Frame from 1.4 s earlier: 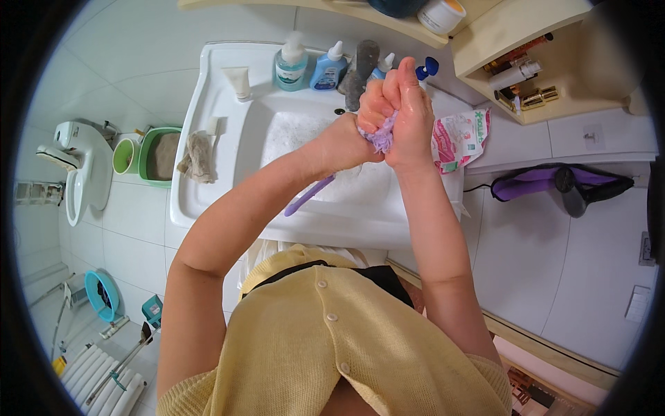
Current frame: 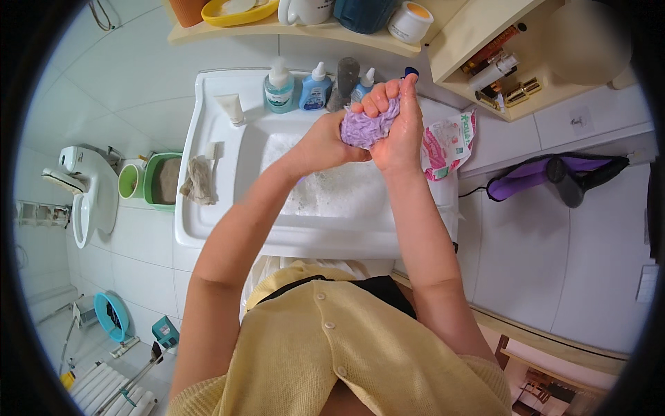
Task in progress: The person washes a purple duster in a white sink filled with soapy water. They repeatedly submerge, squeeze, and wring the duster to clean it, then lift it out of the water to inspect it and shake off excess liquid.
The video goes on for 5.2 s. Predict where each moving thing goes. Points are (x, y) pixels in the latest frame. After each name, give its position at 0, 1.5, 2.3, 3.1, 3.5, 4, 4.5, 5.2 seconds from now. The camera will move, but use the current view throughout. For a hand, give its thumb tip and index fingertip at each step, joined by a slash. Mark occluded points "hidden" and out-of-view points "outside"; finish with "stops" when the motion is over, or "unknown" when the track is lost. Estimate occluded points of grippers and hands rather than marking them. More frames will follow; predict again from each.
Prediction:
purple duster: (362, 130) (347, 137) (311, 108) (301, 131) (297, 153) (311, 126) (305, 129) (290, 135)
left hand: (369, 156)/(369, 130) (366, 142)/(362, 131) (304, 90)/(288, 61) (302, 78)/(304, 106) (292, 72)/(284, 127) (288, 40)/(290, 89) (290, 53)/(290, 92) (277, 86)/(286, 106)
right hand: (416, 77)/(392, 97) (363, 62)/(354, 100) (340, 92)/(323, 109) (319, 108)/(295, 146) (307, 116)/(279, 148) (324, 91)/(297, 118) (314, 95)/(292, 121) (308, 123)/(303, 144)

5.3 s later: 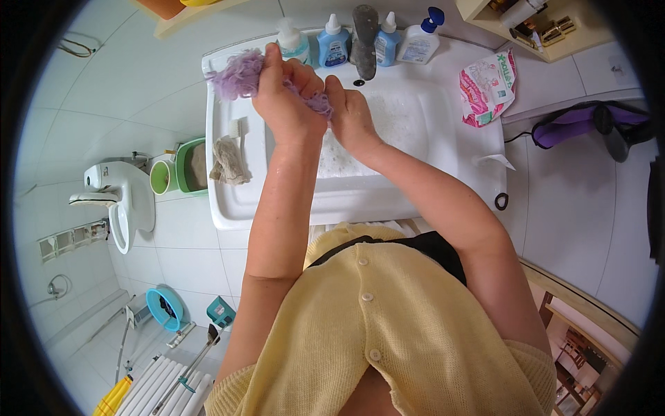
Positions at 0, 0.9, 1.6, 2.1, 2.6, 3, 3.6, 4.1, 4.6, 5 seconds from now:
purple duster: (312, 102) (313, 124) (456, 167) (470, 208) (502, 181) (426, 69) (490, 150) (368, 210) (524, 132) (386, 76)
left hand: (273, 48)/(286, 81) (268, 86)/(287, 96) (319, 167)/(322, 143) (310, 201)/(313, 177) (316, 203)/(316, 178) (285, 202)/(297, 171) (323, 209)/(325, 190) (331, 173)/(346, 166) (321, 195)/(320, 173) (338, 220)/(339, 196)
right hand: (327, 88)/(327, 99) (367, 127)/(366, 109) (453, 158)/(454, 136) (459, 197)/(466, 174) (454, 177)/(459, 154) (429, 111)/(420, 83) (439, 144)/(444, 129) (372, 232)/(386, 191) (455, 136)/(430, 137) (360, 57)/(374, 68)

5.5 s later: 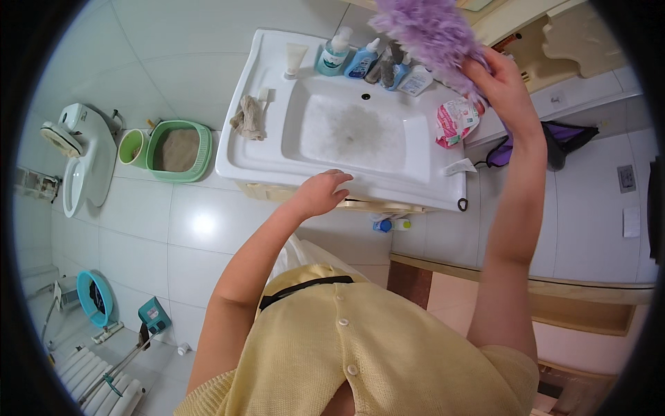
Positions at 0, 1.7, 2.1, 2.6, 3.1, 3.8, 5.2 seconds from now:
purple duster: (457, 60) (463, 153) (452, 117) (423, 172) (417, 176) (440, 167) (466, 153)
left hand: (345, 193)/(350, 178) (342, 187)/(347, 180) (353, 183)/(357, 176) (398, 180)/(393, 158) (404, 156)/(410, 152) (380, 132)/(386, 127) (352, 109)/(377, 112)
right hand: (461, 59)/(453, 67) (426, 134)/(430, 134) (438, 132)/(438, 139) (424, 180)/(424, 176) (417, 224)/(422, 196) (431, 220)/(431, 201) (425, 210)/(426, 192)

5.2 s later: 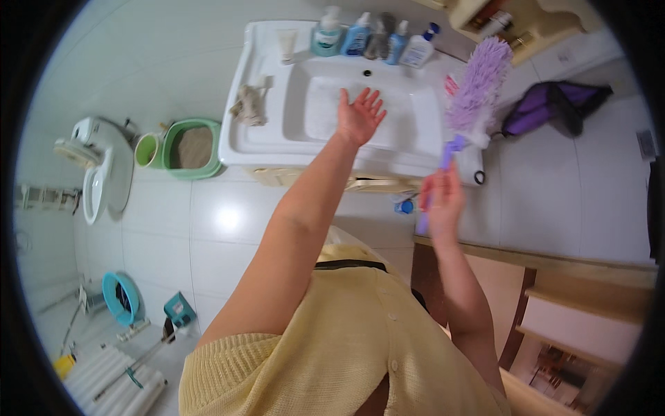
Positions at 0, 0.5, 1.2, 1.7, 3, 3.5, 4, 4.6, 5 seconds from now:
purple duster: (464, 114) (423, 148) (395, 154) (425, 159) (435, 154) (411, 177) (398, 173) (404, 172) (443, 167)
left hand: (346, 87)/(374, 88) (344, 96)/(375, 95) (357, 90)/(393, 84) (357, 82)/(384, 98) (373, 106)/(379, 113) (376, 105)/(381, 111) (371, 112)/(380, 117) (368, 110)/(392, 112) (362, 97)/(404, 92)
right hand: (428, 179)/(428, 160) (424, 186)/(420, 169) (408, 203)/(409, 184) (436, 188)/(428, 189) (453, 161)/(448, 167) (425, 177)/(424, 178) (438, 165)/(433, 174) (422, 174)/(422, 168) (450, 194)/(440, 181)

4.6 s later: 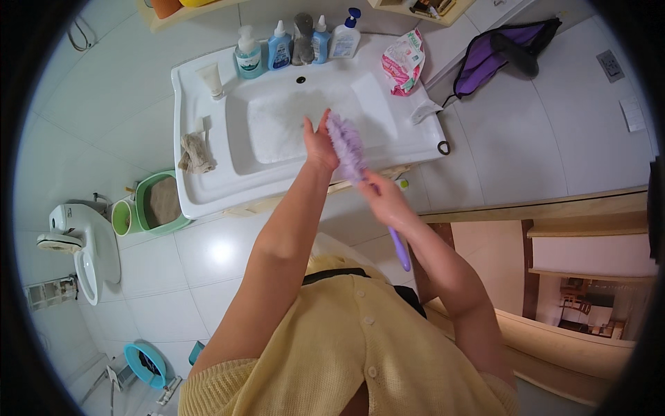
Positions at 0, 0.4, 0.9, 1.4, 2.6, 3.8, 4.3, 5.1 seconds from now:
purple duster: (356, 172) (392, 156) (404, 161) (376, 167) (357, 144) (360, 121) (377, 103) (369, 94)
left hand: (303, 120)/(328, 111) (289, 113)/(329, 92) (306, 111)/(317, 121) (352, 137)/(356, 117) (282, 97)/(320, 76) (286, 87)/(327, 74) (248, 174)/(231, 156) (256, 169)/(242, 145)
right hand: (375, 168)/(374, 161) (409, 181)/(395, 171) (435, 189)/(420, 210) (408, 194)/(391, 200) (377, 183)/(376, 156) (359, 124)/(362, 92) (377, 102)/(387, 97) (350, 58)/(343, 62)

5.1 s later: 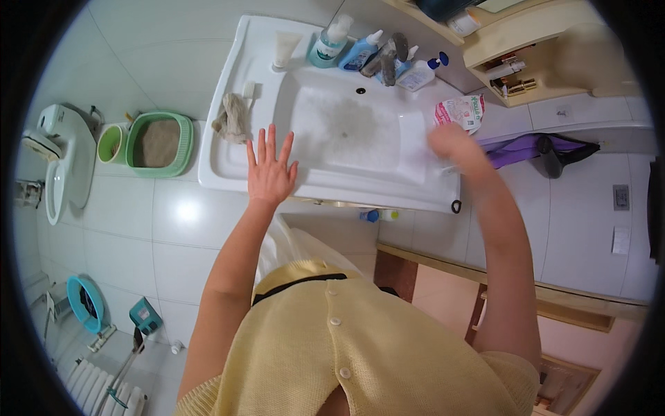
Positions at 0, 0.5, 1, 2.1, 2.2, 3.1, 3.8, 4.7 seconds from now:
purple duster: (442, 151) (422, 126) (414, 103) (468, 113) (472, 136) (405, 201) (427, 200) (409, 215)
left hand: (292, 162)/(288, 132) (287, 163)/(284, 136) (284, 165)/(282, 138) (288, 168)/(283, 142) (290, 164)/(285, 140) (406, 197)/(399, 175) (402, 184)/(393, 170) (397, 167)/(405, 161)
right hand: (442, 113)/(432, 111) (423, 117)/(417, 115) (425, 118)/(420, 117) (452, 143)/(444, 135) (452, 156)/(443, 151) (411, 232)/(407, 212) (435, 228)/(447, 213) (424, 241)/(410, 234)

